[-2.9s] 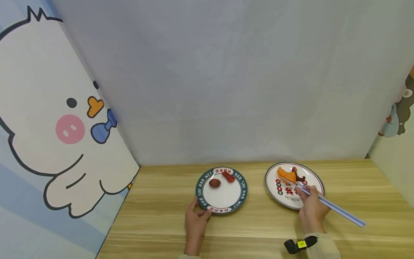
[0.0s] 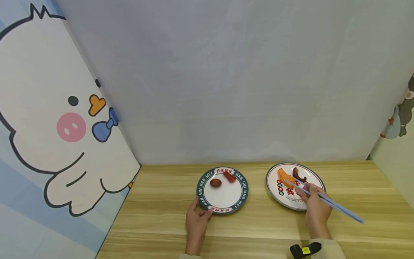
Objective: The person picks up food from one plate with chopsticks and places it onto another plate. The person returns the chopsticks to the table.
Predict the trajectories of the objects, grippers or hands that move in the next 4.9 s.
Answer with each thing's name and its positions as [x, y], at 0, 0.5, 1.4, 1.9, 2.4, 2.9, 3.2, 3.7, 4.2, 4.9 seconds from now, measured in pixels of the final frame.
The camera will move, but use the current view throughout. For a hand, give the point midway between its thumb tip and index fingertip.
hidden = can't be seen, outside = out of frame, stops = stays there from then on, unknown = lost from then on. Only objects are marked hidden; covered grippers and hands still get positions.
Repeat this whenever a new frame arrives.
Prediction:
pair of light blue chopsticks: [325, 200] [326, 200] [321, 196] [309, 195] [300, 195] [289, 193] [282, 193] [272, 191] [264, 189] [259, 186]
right hand: [301, 179] [300, 177] [296, 174] [283, 174] [273, 175] [264, 177] [258, 178] [251, 177] [245, 175] [240, 175]

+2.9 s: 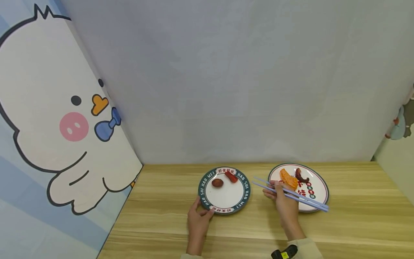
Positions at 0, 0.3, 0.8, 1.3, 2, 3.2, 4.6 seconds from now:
pair of light blue chopsticks: [292, 194] [284, 193] [275, 192] [266, 189] [261, 186] [259, 185] [268, 190]
right hand: [266, 178] [261, 178] [253, 177] [247, 176] [242, 175] [241, 175] [248, 178]

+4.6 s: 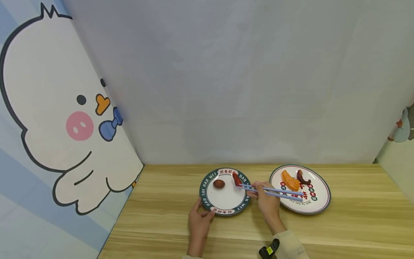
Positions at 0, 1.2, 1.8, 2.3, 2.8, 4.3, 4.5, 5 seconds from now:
pair of light blue chopsticks: [270, 191] [278, 195] [284, 197] [290, 197] [296, 195] [323, 201] [327, 203] [336, 207]
red strip of meat: [237, 179] [240, 181] [244, 181] [249, 179] [254, 177] [277, 177] [280, 178] [288, 179]
right hand: [249, 179] [256, 182] [260, 182] [265, 181] [270, 179] [294, 182] [297, 182] [306, 185]

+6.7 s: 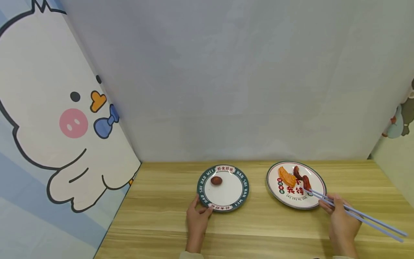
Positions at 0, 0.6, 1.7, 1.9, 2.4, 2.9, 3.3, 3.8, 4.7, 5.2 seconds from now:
pair of light blue chopsticks: [356, 214] [357, 215] [360, 216] [360, 215] [351, 212] [326, 207] [289, 204] [264, 198] [248, 191] [245, 190]
right hand: [323, 189] [324, 192] [326, 192] [327, 189] [318, 186] [297, 184] [263, 186] [244, 184] [229, 179] [226, 178]

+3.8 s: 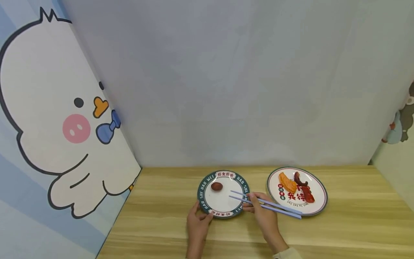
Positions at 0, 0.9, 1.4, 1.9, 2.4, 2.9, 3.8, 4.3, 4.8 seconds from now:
pair of light blue chopsticks: [265, 204] [249, 197] [246, 196] [243, 193] [242, 192] [242, 190] [233, 191] [235, 194] [231, 194]
right hand: [245, 190] [229, 184] [226, 183] [224, 183] [222, 182] [223, 182] [217, 186] [218, 189] [214, 188]

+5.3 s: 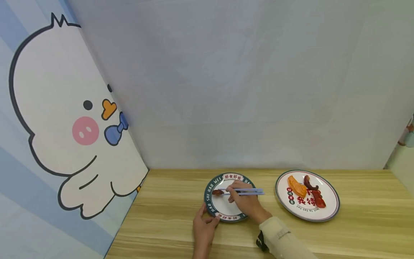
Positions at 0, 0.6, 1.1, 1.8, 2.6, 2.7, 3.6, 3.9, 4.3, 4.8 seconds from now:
pair of light blue chopsticks: [241, 191] [250, 191] [258, 192] [265, 196] [276, 197] [278, 198] [291, 202] [298, 203] [310, 204] [323, 206]
brown oval food piece: [217, 192] [219, 194] [223, 192] [229, 192] [236, 189] [237, 189] [249, 189] [254, 188] [263, 186] [275, 186]
right hand: [223, 186] [232, 184] [237, 183] [244, 185] [253, 184] [254, 184] [266, 186] [272, 185] [282, 185] [294, 185]

